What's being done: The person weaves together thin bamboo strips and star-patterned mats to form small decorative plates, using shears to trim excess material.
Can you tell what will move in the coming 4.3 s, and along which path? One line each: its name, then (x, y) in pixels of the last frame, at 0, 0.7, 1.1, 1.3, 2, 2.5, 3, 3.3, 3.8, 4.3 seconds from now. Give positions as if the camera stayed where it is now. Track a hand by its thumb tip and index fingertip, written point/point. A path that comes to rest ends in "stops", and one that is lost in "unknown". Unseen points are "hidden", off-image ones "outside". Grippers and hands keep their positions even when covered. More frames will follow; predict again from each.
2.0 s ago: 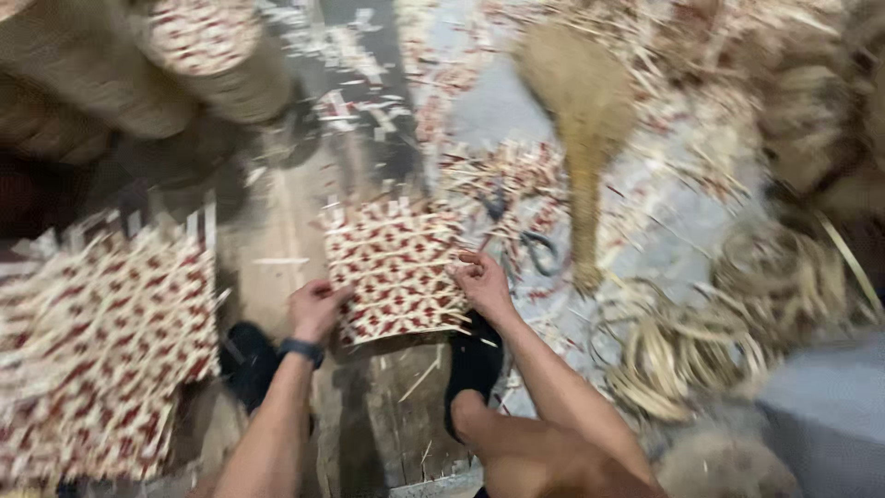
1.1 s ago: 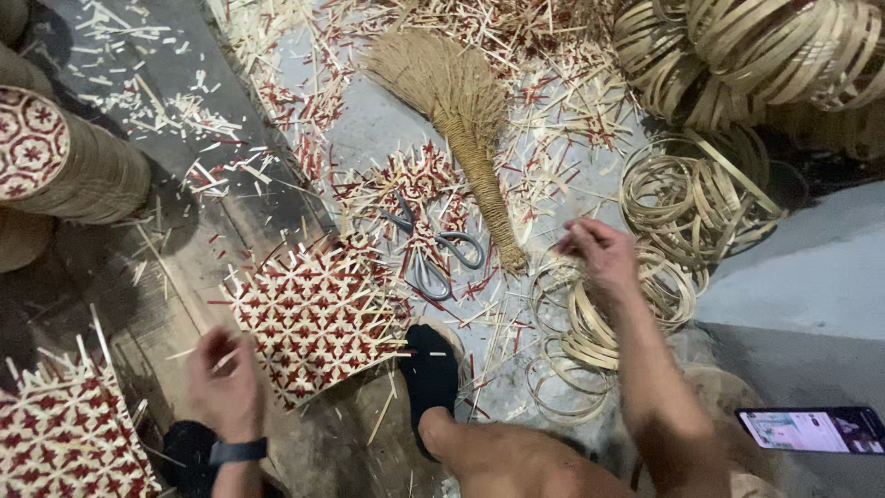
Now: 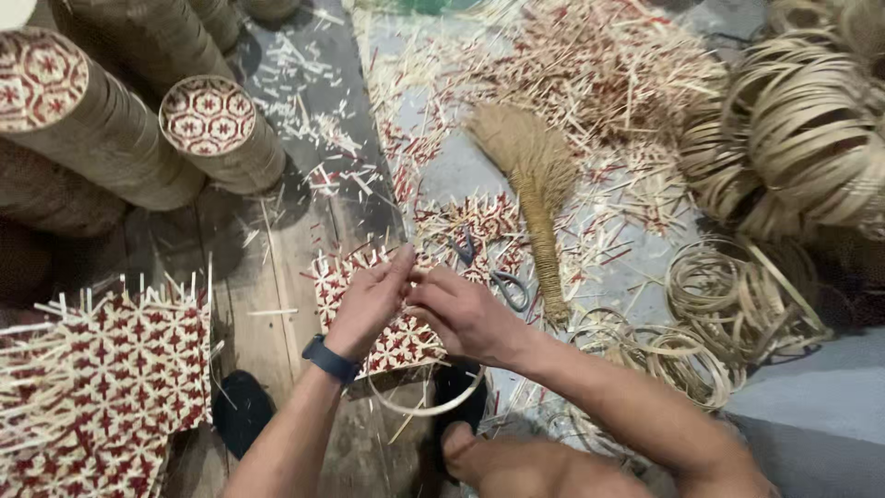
thin bamboo ring: (426, 362) (386, 384) (342, 295) (342, 279) (347, 290) (360, 312) stops
left hand: (406, 253)/(412, 293) (281, 281)/(315, 332) (273, 276)/(305, 294) (271, 271)/(291, 276) (290, 263)/(298, 271) (323, 314)/(314, 308) (324, 319)/(315, 316) stops
right hand: (418, 317)/(415, 303) (326, 345)/(332, 328) (352, 280)/(357, 263) (406, 246)/(383, 259) (380, 267)/(389, 277) (393, 295)/(397, 288) stops

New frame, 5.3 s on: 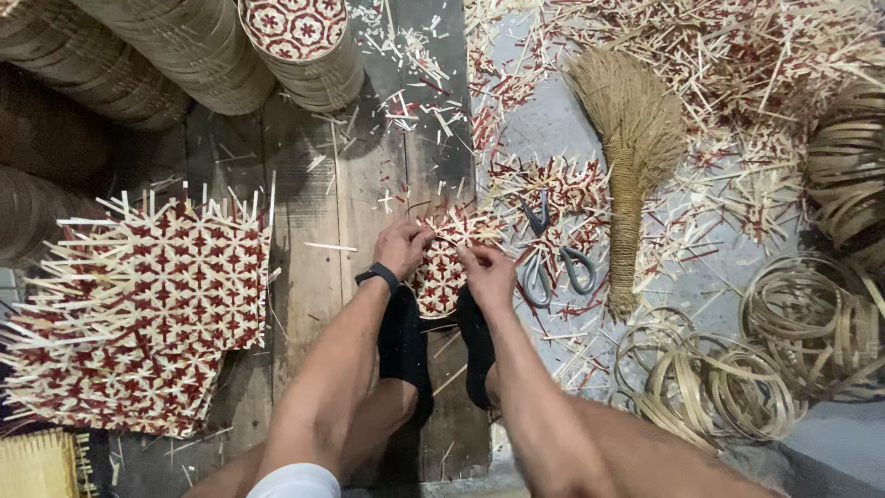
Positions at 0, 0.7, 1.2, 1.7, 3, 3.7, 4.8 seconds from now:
red and cream star-patterned woven mat: (445, 260) (436, 263) (427, 270) (442, 236) (438, 269) (441, 269) (437, 256)
thin bamboo ring: (438, 277) (430, 279) (422, 281) (441, 240) hidden hidden hidden
round wooden mold: hidden hidden hidden (445, 246) (433, 280) (433, 277) (433, 266)
straw hand broom: (626, 152) (626, 152) (626, 152) (626, 152) (624, 151) (763, 213) (728, 207)
metal shears: (549, 253) (549, 253) (549, 253) (549, 253) (549, 253) (549, 253) (507, 289)
left hand: (428, 234)/(426, 234) (403, 242)/(388, 238) (391, 259)/(393, 253) (421, 241)/(402, 215) (457, 294)/(428, 259) (455, 294)/(428, 256) (455, 275)/(417, 247)
right hand: (462, 251)/(469, 254) (408, 229)/(417, 228) (395, 238)/(417, 246) (601, 213)/(627, 214) (599, 281)/(623, 276) (583, 303)/(609, 294) (495, 306)/(516, 308)

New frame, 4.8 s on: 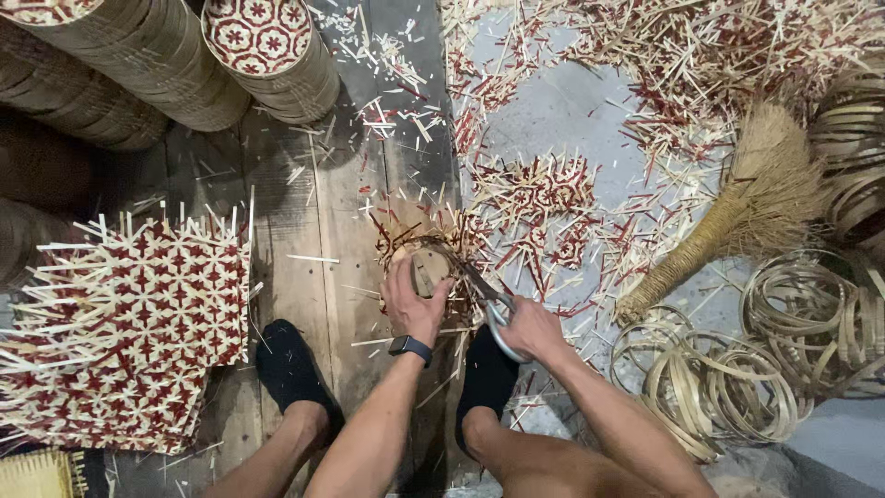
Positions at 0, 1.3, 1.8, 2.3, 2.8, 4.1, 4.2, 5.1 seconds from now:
red and cream star-patterned woven mat: (426, 263) (429, 268) (427, 272) (428, 281) (426, 279) (421, 277) (422, 277) (413, 291)
round wooden mold: (423, 273) (421, 278) (420, 279) (423, 284) (421, 283) (416, 283) (417, 284) (413, 291)
metal shears: (491, 302) (492, 277) (484, 266) (493, 267) (495, 265) (496, 270) (495, 272) (519, 267)
left hand: (446, 281)/(406, 254) (448, 292)/(421, 252) (435, 303)/(432, 256) (434, 304)/(428, 259) (425, 305)/(433, 260) (436, 297)/(404, 259) (436, 299)/(408, 258) (425, 315)/(429, 276)
right hand: (488, 311)/(511, 311) (507, 286)/(512, 267) (507, 276)/(514, 263) (519, 271)/(522, 270) (525, 283)/(525, 280) (509, 289)/(527, 266) (498, 291)/(517, 257) (525, 269)/(529, 267)

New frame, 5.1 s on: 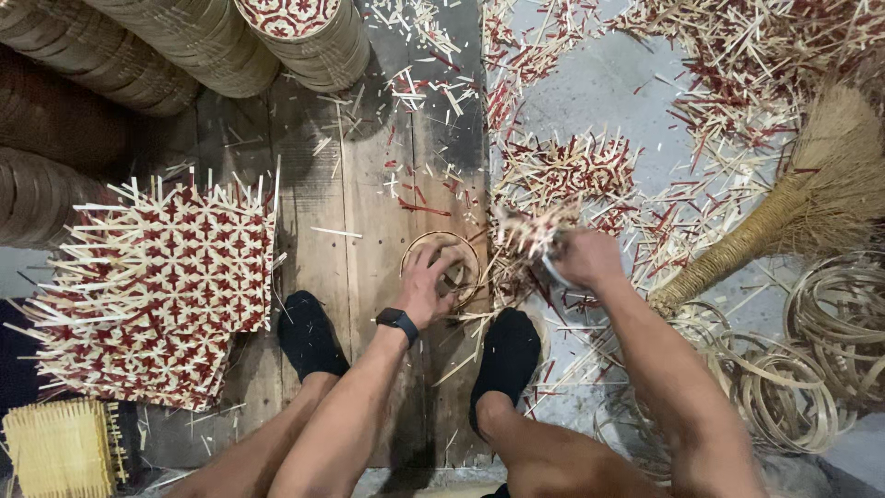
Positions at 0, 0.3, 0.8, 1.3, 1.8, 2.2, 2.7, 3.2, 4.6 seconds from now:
red and cream star-patterned woven mat: (441, 273) (448, 271) (456, 279) (455, 281) (455, 268) (456, 269) (443, 263) (452, 252) (430, 244)
round wooden mold: (441, 273) (447, 271) (456, 282) (455, 280) (455, 265) (455, 266) (443, 260) (466, 260) (482, 304)
metal shears: (553, 255) (585, 256) (587, 248) (587, 248) (587, 248) (587, 248) (585, 247) (589, 239) (589, 239)
left hand: (452, 297)/(459, 258) (434, 234)/(419, 228) (455, 243)/(448, 238) (425, 271)/(415, 267) (431, 290)/(433, 287) (436, 294)/(438, 286) (442, 297)/(433, 286) (450, 276)/(439, 249) (404, 284)/(426, 267)
right hand: (559, 258)/(563, 255) (579, 257)/(628, 245) (483, 265)/(488, 271) (491, 278)/(491, 279) (485, 283)/(488, 288) (504, 279)/(505, 281) (565, 264)/(602, 235) (455, 274)/(485, 248) (500, 312)/(490, 287)

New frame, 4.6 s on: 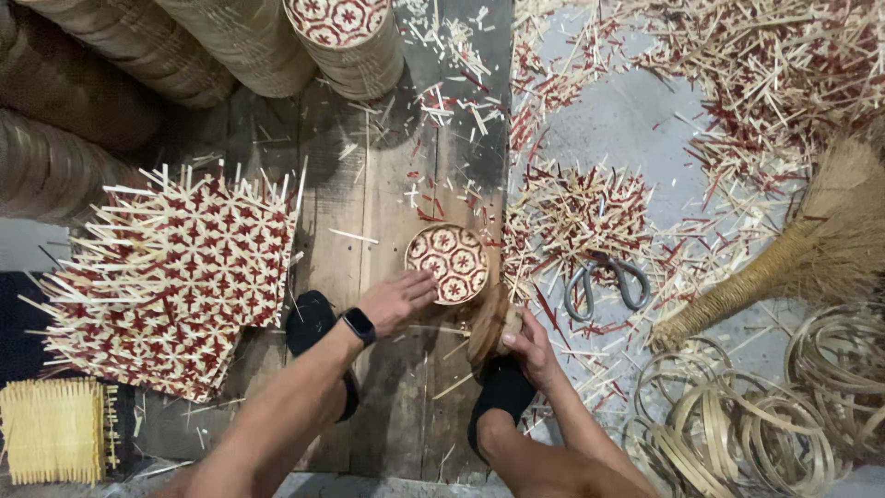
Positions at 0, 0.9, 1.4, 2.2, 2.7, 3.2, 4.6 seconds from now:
red and cream star-patterned woven mat: (447, 263) outside (353, 2) stops
thin bamboo ring: (447, 263) outside (353, 2) stops
round wooden mold: (492, 326) (491, 326) (489, 318) (458, 265) (458, 265) (458, 265) hidden
red and cream star-patterned woven mat: (228, 256) (228, 256) (228, 256) (228, 256) (213, 234) (223, 225) (467, 268)
left hand: (416, 300)/(439, 285) (340, 55)/(348, 47) (346, 68)/(353, 50) (299, 254)/(238, 220) (268, 243)/(239, 218) (260, 235)/(237, 217) (423, 274)/(405, 262)
right hand: (510, 337)/(501, 310) (511, 337)/(499, 309) (513, 323)/(496, 300) (490, 294)/(481, 306) (492, 300)/(485, 305) (498, 299)/(488, 302) (498, 282)/(501, 275)

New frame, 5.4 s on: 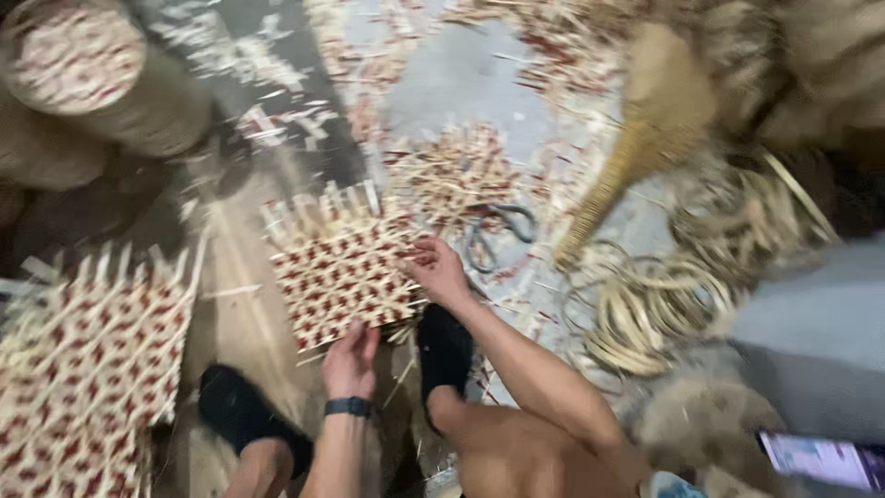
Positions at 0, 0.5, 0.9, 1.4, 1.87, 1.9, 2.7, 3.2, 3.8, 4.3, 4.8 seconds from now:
thin bamboo ring: hidden (662, 309) (492, 281) (422, 241) (425, 349) (423, 354) (312, 259) (330, 272) (338, 258) (345, 269) (349, 271)
left hand: (355, 327)/(353, 326) (390, 339)/(391, 344) (423, 288)/(420, 271) (420, 299)/(423, 284) (351, 282)/(361, 294) (340, 279)/(355, 301) (204, 251)/(244, 257) (276, 241)/(272, 270) (283, 255)/(282, 253) (306, 274)/(296, 271) (309, 276)/(301, 274)
right hand: (403, 263)/(418, 245) (650, 296)/(662, 282) (566, 271)/(554, 268) (441, 251)/(437, 239) (384, 300)/(391, 282) (379, 305)/(390, 287) (356, 181)/(344, 206) (358, 222)/(379, 241) (373, 240)/(380, 236) (380, 250)/(385, 243) (383, 253)/(388, 246)

